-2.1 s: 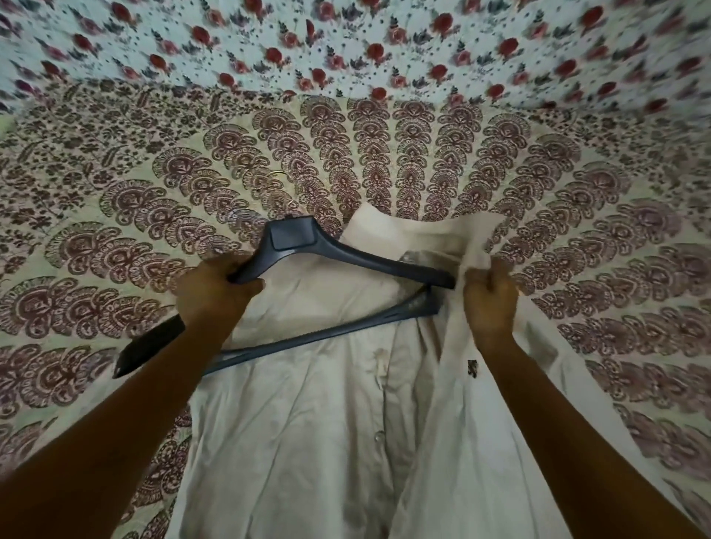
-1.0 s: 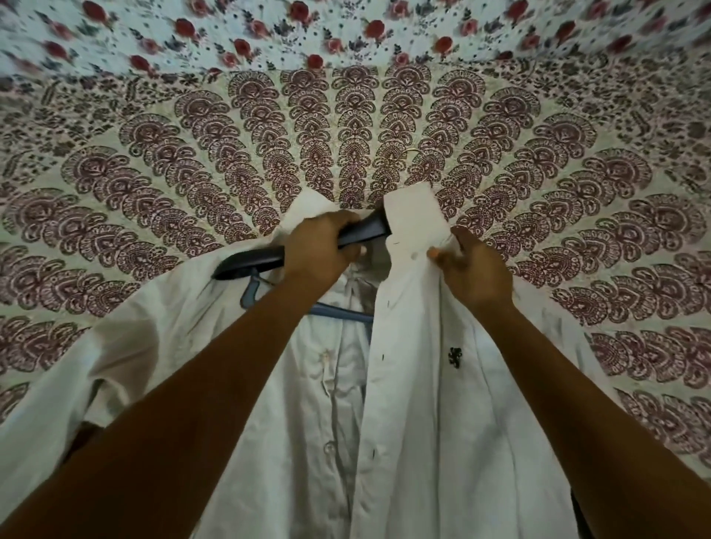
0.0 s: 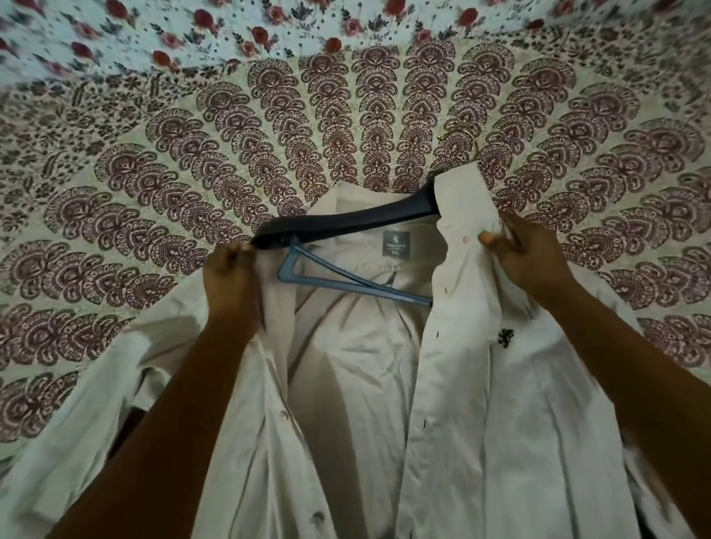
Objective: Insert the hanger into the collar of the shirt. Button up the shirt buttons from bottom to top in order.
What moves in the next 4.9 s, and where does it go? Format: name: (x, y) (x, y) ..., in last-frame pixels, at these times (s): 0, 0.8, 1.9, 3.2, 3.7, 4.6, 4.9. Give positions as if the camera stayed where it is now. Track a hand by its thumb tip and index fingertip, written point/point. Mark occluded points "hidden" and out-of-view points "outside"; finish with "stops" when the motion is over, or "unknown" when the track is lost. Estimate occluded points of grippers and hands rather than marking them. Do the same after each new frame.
dark plastic hanger: (405, 209) (395, 215) (380, 239) (379, 261) hidden hidden hidden
white button-up shirt: (394, 417) (382, 415) (386, 418) (381, 536) (380, 517) outside outside
left hand: (248, 250)/(253, 252) (367, 240)/(366, 250) (338, 243)/(322, 233) (349, 479)/(361, 445) outside outside outside
right hand: (482, 231)/(488, 225) (462, 233)/(485, 247) (441, 244)/(449, 233) (386, 510)/(396, 456) outside outside outside

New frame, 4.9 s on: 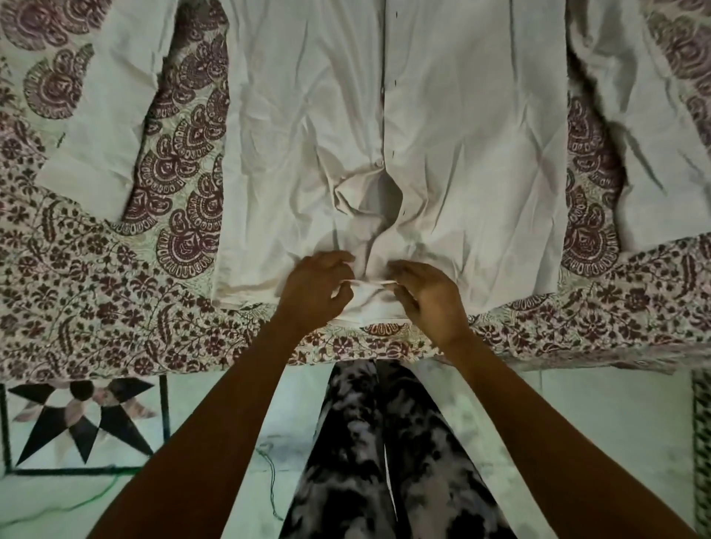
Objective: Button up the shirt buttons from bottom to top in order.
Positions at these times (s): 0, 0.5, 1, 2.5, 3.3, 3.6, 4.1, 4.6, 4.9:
white button-up shirt: (387, 100) (386, 99) (388, 115) (391, 106) (395, 109) (397, 109) (396, 111) (396, 114) (394, 117)
left hand: (348, 288)/(350, 289) (332, 322)/(333, 324) (378, 311)/(382, 293) (370, 232)/(375, 233) (389, 232)/(390, 231) (390, 235)/(393, 229) (390, 231)/(395, 229) (387, 239)/(392, 233) (392, 239)/(394, 233)
right hand: (395, 281)/(391, 275) (404, 322)/(399, 314) (411, 299)/(409, 300) (394, 236)/(398, 230) (405, 232)/(401, 234) (399, 242)/(401, 239) (397, 240)/(399, 231) (404, 238)/(398, 232) (394, 238)/(396, 233)

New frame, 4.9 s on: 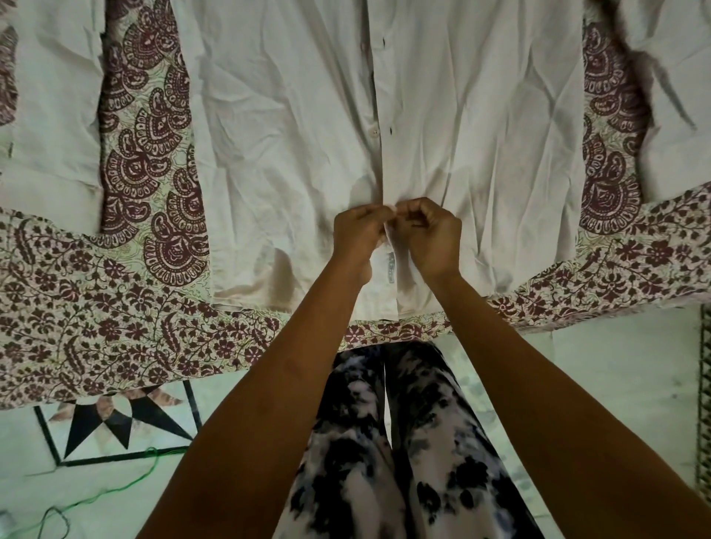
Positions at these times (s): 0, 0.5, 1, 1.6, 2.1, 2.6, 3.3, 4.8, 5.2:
white button-up shirt: (383, 78) (382, 76) (379, 64) (378, 37) (385, 29) (379, 37) (380, 37) (372, 38) (379, 38)
left hand: (394, 220)/(396, 213) (390, 212)/(385, 203) (374, 205)/(375, 205) (362, 123)/(371, 115) (383, 124)/(384, 123) (380, 129)/(384, 125) (383, 118)/(390, 121) (346, 42)/(353, 28) (373, 41)/(376, 40)
right hand: (396, 218)/(397, 211) (393, 218)/(395, 211) (402, 221)/(395, 214) (391, 131)/(398, 115) (406, 137)/(402, 131) (406, 138)/(392, 130) (390, 126)/(389, 132) (362, 87)/(383, 44) (391, 82)/(390, 67)

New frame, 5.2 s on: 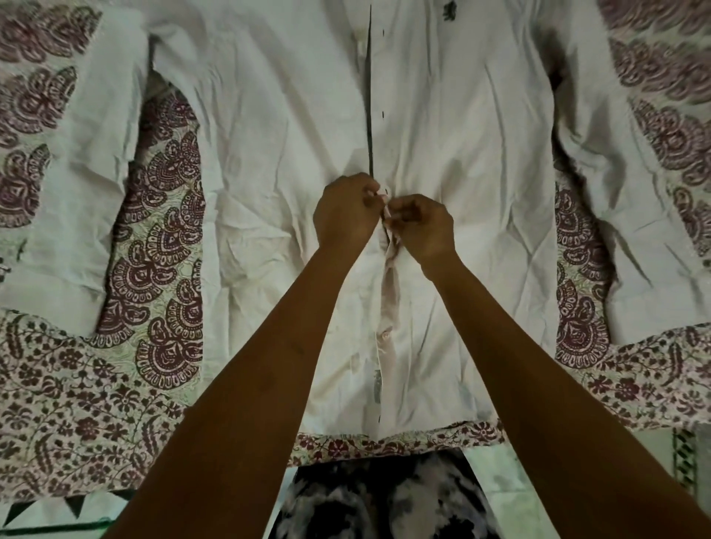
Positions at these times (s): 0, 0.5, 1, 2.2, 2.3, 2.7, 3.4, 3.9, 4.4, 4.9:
left hand: (374, 192)/(376, 189) (350, 189)/(353, 180) (366, 184)/(373, 182) (372, 189)/(381, 185) (371, 191)/(379, 185) (381, 197)/(385, 187) (380, 192)/(377, 186) (376, 185)/(375, 181) (374, 187)/(367, 183) (351, 114)/(363, 98)
right hand: (388, 224)/(388, 211) (402, 192)/(406, 185) (396, 192)/(397, 186) (395, 193)/(387, 188) (393, 194)/(382, 188) (388, 195)/(390, 187) (383, 198)/(380, 195) (383, 189)/(383, 190) (384, 191)/(382, 190) (363, 143)/(384, 111)

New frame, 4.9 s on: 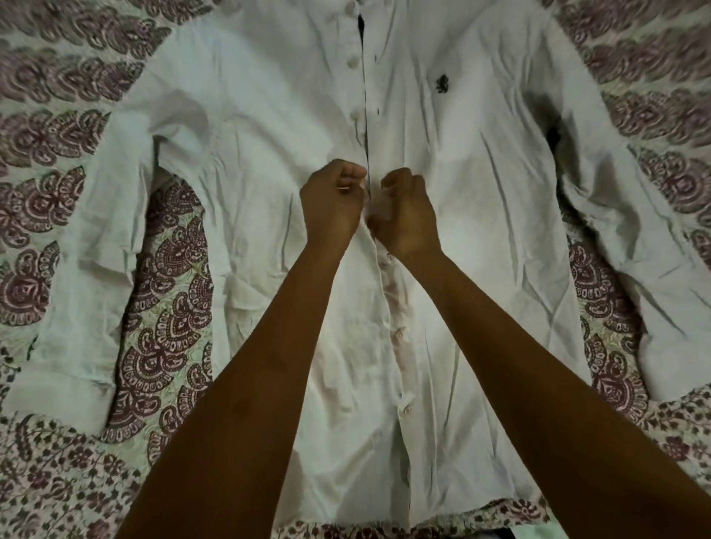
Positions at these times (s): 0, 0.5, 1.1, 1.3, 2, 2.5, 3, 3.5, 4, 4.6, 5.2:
left hand: (355, 190)/(366, 176) (357, 194)/(365, 188) (367, 185)/(369, 188) (376, 185)/(381, 182) (372, 194)/(381, 185) (370, 199)/(386, 185) (384, 180)/(387, 183) (379, 180)/(385, 176) (370, 178)/(372, 179) (349, 110)/(358, 101) (366, 108)/(373, 112)
right hand: (368, 216)/(387, 184) (370, 195)/(396, 187) (393, 195)/(391, 194) (389, 198)/(388, 194) (399, 178)/(387, 191) (393, 202)/(392, 191) (386, 197)/(388, 186) (391, 186)/(386, 186) (386, 185)/(385, 188) (374, 115)/(385, 104) (386, 117)/(385, 113)

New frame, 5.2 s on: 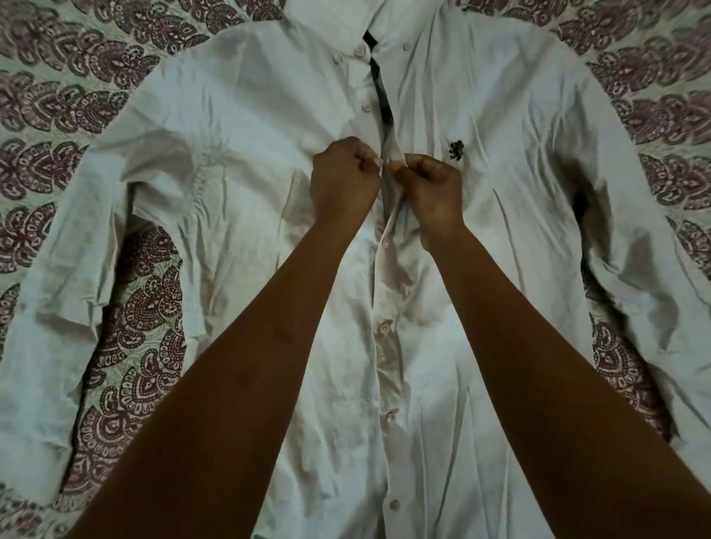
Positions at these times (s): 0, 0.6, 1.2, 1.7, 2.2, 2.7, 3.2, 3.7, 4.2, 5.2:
left hand: (369, 157)/(376, 161) (379, 160)/(385, 168) (378, 150)/(379, 160) (364, 163)/(369, 155) (360, 157)/(368, 154) (339, 99)/(357, 87) (371, 110)/(374, 102) (379, 95)/(384, 89) (369, 103)/(380, 93) (371, 101)/(370, 98)
right hand: (391, 168)/(389, 164) (403, 169)/(394, 167) (377, 171)/(382, 163) (381, 161)/(380, 160) (382, 164)/(383, 163) (361, 98)/(389, 77) (395, 115)/(401, 113) (391, 118)/(387, 109) (397, 102)/(390, 105) (386, 102)/(378, 116)

